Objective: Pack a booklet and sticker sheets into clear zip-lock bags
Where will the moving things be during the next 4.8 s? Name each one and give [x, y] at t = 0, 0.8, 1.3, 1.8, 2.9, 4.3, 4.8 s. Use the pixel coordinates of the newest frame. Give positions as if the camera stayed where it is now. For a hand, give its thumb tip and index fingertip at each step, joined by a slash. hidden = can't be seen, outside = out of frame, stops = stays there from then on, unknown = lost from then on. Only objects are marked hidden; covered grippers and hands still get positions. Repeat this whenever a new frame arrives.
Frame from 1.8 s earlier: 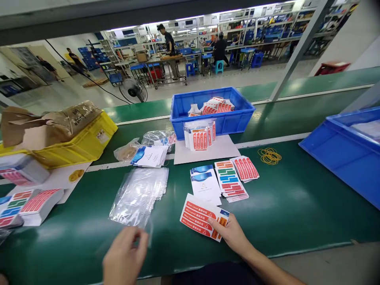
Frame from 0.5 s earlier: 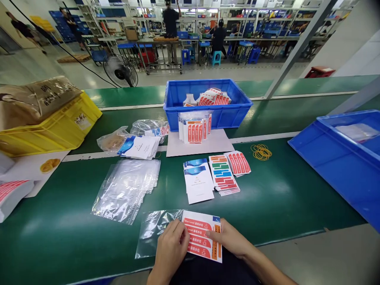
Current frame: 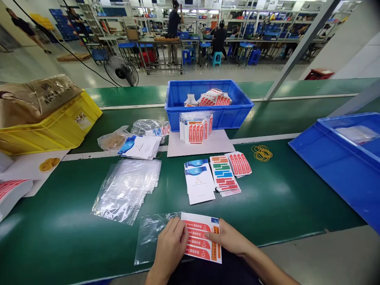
booklet and sticker sheet set: [201, 237] [182, 231] [174, 205] [181, 201] [188, 230] [198, 131] [198, 131]
clear zip-lock bag: [153, 236] [157, 219] [174, 203] [182, 198] [188, 228] [198, 130] [198, 130]
right hand: [205, 236]/[204, 233] [191, 232]/[186, 224] [181, 212]/[183, 206] [192, 191]/[191, 196] [190, 202]/[188, 203] unknown

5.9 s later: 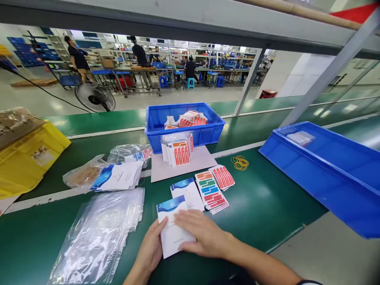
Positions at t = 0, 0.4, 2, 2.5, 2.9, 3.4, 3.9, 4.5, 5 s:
white and blue booklet: [174, 226] [169, 228] [192, 233] [193, 229] stops
multicolour sticker sheet: [210, 189] [209, 191] [175, 231] [177, 230] stops
left hand: [170, 217]/[173, 211] [166, 218]/[166, 216] [175, 234]/[177, 223] unknown
right hand: [182, 250]/[174, 219] [208, 188]/[204, 172] [221, 190]/[215, 167] [230, 188]/[221, 176] unknown

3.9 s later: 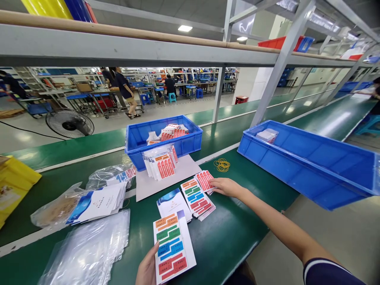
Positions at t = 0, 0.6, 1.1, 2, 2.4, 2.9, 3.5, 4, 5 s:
white and blue booklet: [185, 240] [184, 239] [184, 240] [181, 238] [184, 236] [157, 281] outside hidden hidden
multicolour sticker sheet: [170, 247] [169, 246] [169, 247] [165, 245] [166, 243] [148, 278] outside hidden hidden
red sticker sheet: [205, 180] [204, 180] [206, 180] [208, 180] [206, 192] [153, 273] outside [157, 281] outside
clear zip-lock bag: hidden hidden hidden hidden hidden hidden outside outside [144, 255]
left hand: [164, 244]/[168, 235] [159, 246]/[168, 235] [163, 245]/[166, 235] [158, 243]/[165, 233] [159, 242]/[165, 232] [155, 283]/[163, 269] outside outside outside
right hand: [212, 190]/[208, 186] [205, 192]/[200, 182] [203, 177]/[199, 170] [206, 170]/[208, 172] [202, 181]/[204, 184] [160, 270]/[151, 229] outside [165, 267]/[162, 232] [165, 283]/outside

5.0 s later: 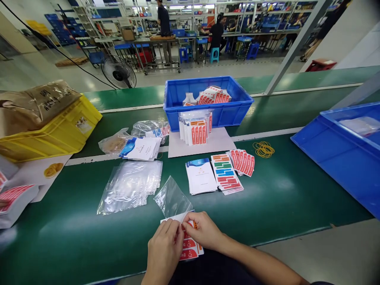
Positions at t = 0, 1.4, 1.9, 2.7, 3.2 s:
red sticker sheet: [188, 244] [197, 209] [200, 224] stops
clear zip-lock bag: [172, 199] hidden [155, 225] [157, 230] [161, 220]
right hand: [185, 225]/[183, 231] [202, 216]/[199, 200] [202, 229]/[198, 220] [207, 230]/[201, 223] [202, 229]/[195, 221]

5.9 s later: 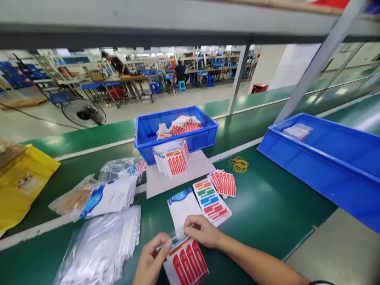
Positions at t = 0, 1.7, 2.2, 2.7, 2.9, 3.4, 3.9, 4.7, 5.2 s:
red sticker sheet: [188, 262] [186, 251] [186, 258] [173, 169] [176, 165] [175, 161] stops
clear zip-lock bag: [186, 257] [183, 249] [184, 255] [172, 165] [175, 163] [175, 159] stops
white and blue booklet: [185, 208] [185, 208] [185, 208] [185, 208] [185, 208] [185, 208] [184, 212] [165, 232] [168, 238]
multicolour sticker sheet: [210, 199] [210, 199] [210, 199] [210, 199] [210, 199] [210, 199] [210, 199] [210, 203] [186, 242]
right hand: [185, 233]/[187, 237] [185, 241]/[183, 242] [183, 251]/[181, 249] [175, 164]/[174, 156] [176, 174]/[173, 156] [167, 203]/[160, 178] [190, 240]/[175, 233] [203, 191]/[201, 186] [182, 216]/[184, 213]

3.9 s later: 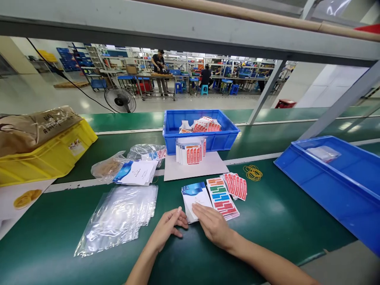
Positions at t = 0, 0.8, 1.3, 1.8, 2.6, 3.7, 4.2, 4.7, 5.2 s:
white and blue booklet: [196, 199] [176, 212] [178, 217] [177, 217] [184, 225] [159, 253] [147, 258] hidden hidden
multicolour sticker sheet: [221, 196] [220, 197] [197, 221] [190, 218] [196, 222] [159, 254] [151, 259] hidden hidden
red sticker sheet: [239, 187] [239, 187] [239, 187] [240, 186] [208, 208] [158, 256] [168, 248] [172, 235] [172, 235]
clear zip-lock bag: hidden hidden hidden hidden hidden [120, 219] [108, 222] [163, 205] [168, 207]
left hand: [182, 209]/[189, 217] [174, 206]/[174, 200] [181, 207]/[185, 204] [188, 214]/[185, 203] [190, 213]/[193, 205] [134, 236]/[133, 239] [122, 237]/[122, 245] [170, 222]/[164, 230] [170, 222]/[170, 230]
right hand: [201, 221]/[189, 211] [216, 185]/[214, 180] [199, 197]/[201, 196] [239, 201]/[238, 185] [219, 225]/[209, 207] [171, 257]/[162, 253] [175, 243]/[176, 213] [170, 220]/[166, 227] [173, 220]/[170, 227]

